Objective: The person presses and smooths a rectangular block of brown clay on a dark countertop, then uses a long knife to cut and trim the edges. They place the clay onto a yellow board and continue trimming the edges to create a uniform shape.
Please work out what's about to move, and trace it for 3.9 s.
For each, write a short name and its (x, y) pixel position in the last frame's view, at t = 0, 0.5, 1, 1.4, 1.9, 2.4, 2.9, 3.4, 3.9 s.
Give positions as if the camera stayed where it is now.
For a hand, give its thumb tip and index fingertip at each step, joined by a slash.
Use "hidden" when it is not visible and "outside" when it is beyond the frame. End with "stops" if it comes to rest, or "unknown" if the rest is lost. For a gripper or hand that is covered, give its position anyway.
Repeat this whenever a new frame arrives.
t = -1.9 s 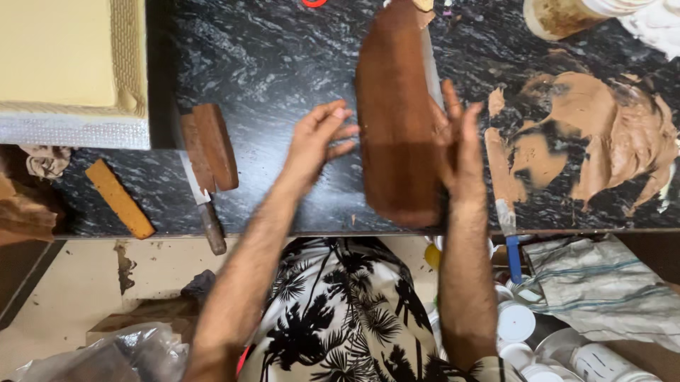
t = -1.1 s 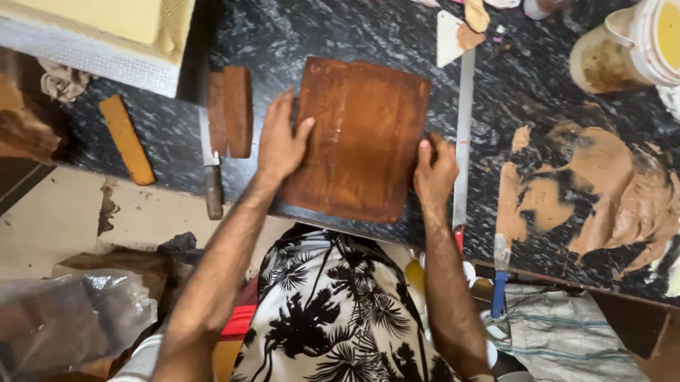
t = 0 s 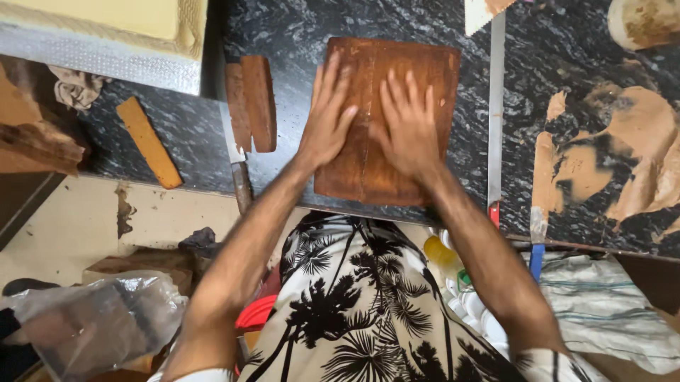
left hand: (353, 111)/(345, 71) (340, 150)/(320, 111) (359, 124)/(358, 90) (362, 107)/(363, 70) (362, 106)/(362, 71) (360, 109)/(359, 75) (352, 105)/(352, 71) (335, 165)/(311, 126) (344, 221)/(337, 150)
right hand: (366, 129)/(385, 83) (375, 205)/(385, 149) (386, 157)/(387, 134) (370, 110)/(378, 75) (371, 106)/(377, 71) (370, 101)/(371, 68) (377, 96)/(378, 62) (424, 160)/(460, 123) (368, 211)/(394, 152)

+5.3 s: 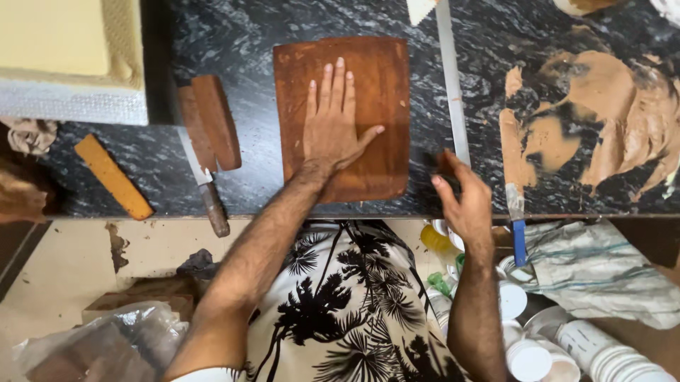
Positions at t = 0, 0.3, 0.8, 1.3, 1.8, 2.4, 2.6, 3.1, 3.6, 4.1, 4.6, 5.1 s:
large rectangular brown slab: (343, 119) (343, 119) (348, 118) (359, 124) (362, 123) (369, 111) (379, 62) (360, 163) (352, 112) stops
left hand: (383, 126)/(346, 71) (382, 124)/(344, 71) (295, 101)/(270, 81) (328, 151)/(307, 137) (327, 118)/(302, 110) (343, 93)/(331, 82) (341, 78)/(312, 40) (248, 149)/(292, 134) (267, 112)/(258, 86) (322, 111)/(301, 72) (316, 49)/(307, 18) (309, 96)/(285, 70)
right hand: (436, 177)/(447, 151) (436, 185)/(449, 159) (407, 162)/(415, 146) (386, 157)/(394, 150) (399, 123)/(408, 114) (403, 107)/(413, 82) (413, 97)/(434, 54) (465, 176)/(428, 161) (413, 120)/(427, 91) (349, 119)/(372, 77) (348, 100)/(361, 50) (368, 157)/(377, 119)

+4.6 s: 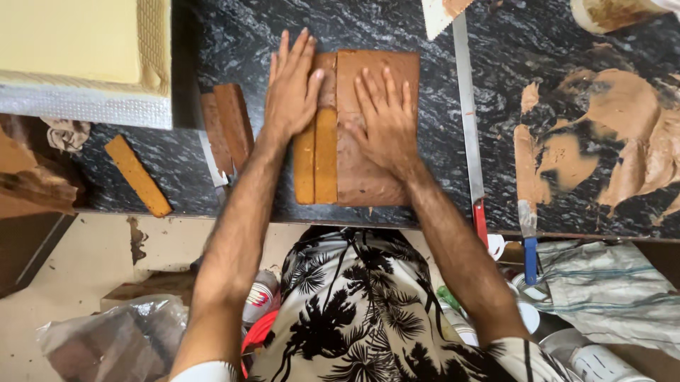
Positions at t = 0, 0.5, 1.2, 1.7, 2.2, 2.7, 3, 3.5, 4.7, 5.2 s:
blue-handled palette knife: (526, 202) (526, 202) (510, 217) (556, 246) (557, 165) (437, 213) (412, 206) (428, 179) (434, 124) (440, 268)
left hand: (318, 76)/(311, 47) (309, 122)/(288, 94) (404, 162)/(391, 117) (421, 216)/(412, 170) (393, 88)/(374, 71) (368, 169)/(360, 125) (367, 159)/(341, 112) (363, 169)/(336, 125) stops
right hand: (346, 126)/(360, 80) (364, 182)/(375, 145) (507, 265)/(533, 238) (544, 272)/(569, 258) (553, 199)/(575, 181) (435, 253)/(436, 241) (405, 244)/(412, 220) (418, 226)/(421, 197) (444, 168)/(439, 140) (455, 311)/(448, 301)

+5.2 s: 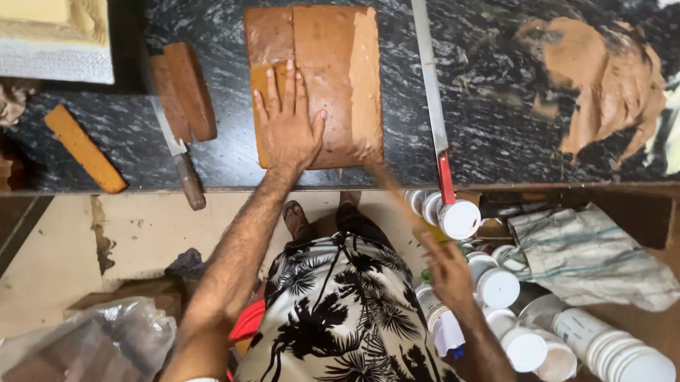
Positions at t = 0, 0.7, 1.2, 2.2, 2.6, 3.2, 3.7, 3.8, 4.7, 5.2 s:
blue-handled palette knife: (412, 218) (446, 101) stops
long red-handled knife: (431, 83) (429, 103) (424, 145) (387, 87) stops
knife with dark wooden handle: (172, 140) (172, 140) (172, 140) (159, 171) (166, 163) (126, 193) (123, 197) (122, 194) (122, 187) (130, 182)
golden-yellow strip: (85, 149) (85, 149) (104, 136) (102, 123) (124, 126) (114, 135) (128, 148) (129, 147) (130, 144) (135, 137)
left hand: (325, 111)/(298, 73) (207, 190)/(185, 175) (109, 127)/(58, 121) (110, 133)/(80, 107) (134, 128)/(106, 102) (104, 135)/(85, 112) (103, 132)/(96, 114) (102, 130)/(99, 112) (101, 128)/(91, 109) (110, 128)/(93, 106)
right hand: (428, 255)/(421, 244) (425, 202)/(438, 167) (407, 224)/(412, 220) (185, 216)/(186, 178) (185, 223)/(193, 213) (148, 235)/(161, 224) (153, 241)/(165, 228) (152, 242)/(164, 232) (147, 223)/(161, 210) (155, 223)/(170, 215)

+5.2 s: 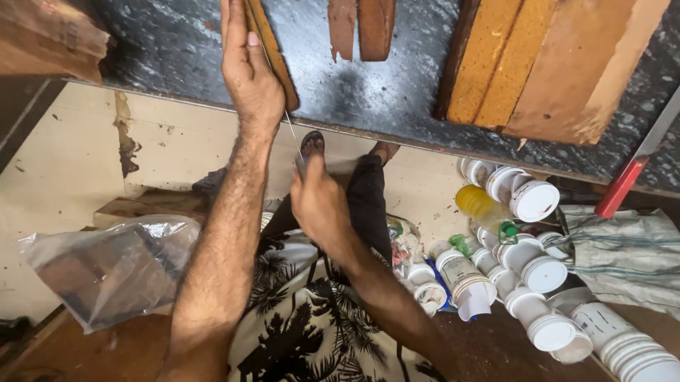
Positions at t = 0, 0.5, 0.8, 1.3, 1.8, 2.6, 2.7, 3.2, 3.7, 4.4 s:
long red-handled knife: (665, 123) (665, 123) (665, 123) (665, 123) (665, 123) (665, 123) (665, 123) (665, 123) (665, 123) outside
knife with dark wooden handle: (289, 122) (309, 117) (305, 112) (261, 59) (235, 55) stops
golden-yellow strip: (274, 55) (297, 27) (297, 27) (297, 27) (300, 1) (541, 71) (566, 46) outside outside outside
left hand: (251, 37)/outside (249, 30)/outside (291, 49)/(235, 5) (240, 44)/(215, 6) (266, 52)/(242, 16) (556, 19)/outside outside outside outside (530, 7)/outside
right hand: (292, 177)/(309, 169) (315, 183)/(327, 178) (314, 177)/(327, 173) (289, 140)/(299, 108) (310, 47)/(332, 44) (547, 139)/(556, 121) (558, 117)/(569, 98) (570, 79)/(582, 55) (634, 97)/(636, 42) (570, 169)/(614, 131)

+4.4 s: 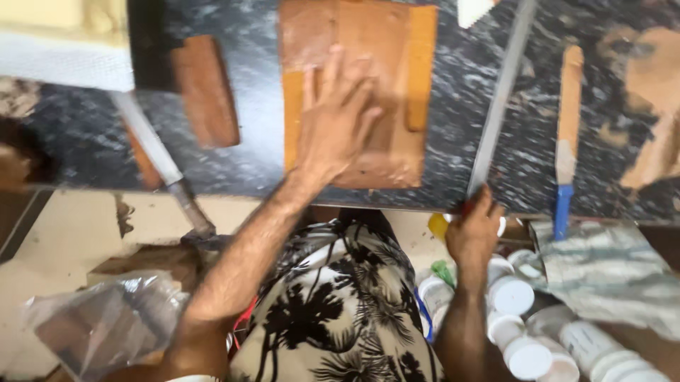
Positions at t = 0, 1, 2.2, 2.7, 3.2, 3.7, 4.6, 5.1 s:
long red-handled knife: (497, 117) (287, 152) (229, 159) (230, 156) (235, 151) (246, 150) stops
thick brown strip: (212, 90) (229, 132) (228, 127) (231, 132) (231, 121) (281, 114) (451, 183) (454, 168)
left hand: (375, 113)/(366, 80) (225, 149)/(186, 118) (214, 117)/(207, 95) (213, 113)/(210, 93) (210, 114)/(201, 89) (220, 133)/(222, 112) (458, 168)/(469, 140) (464, 164)/(469, 150)
right hand: (464, 217)/(489, 185) (290, 252)/(298, 254) (243, 240)/(250, 244) (244, 226)/(250, 225) (259, 244)/(267, 239) (276, 147)/(305, 127) (463, 217)/(468, 202) (450, 201)/(456, 185)

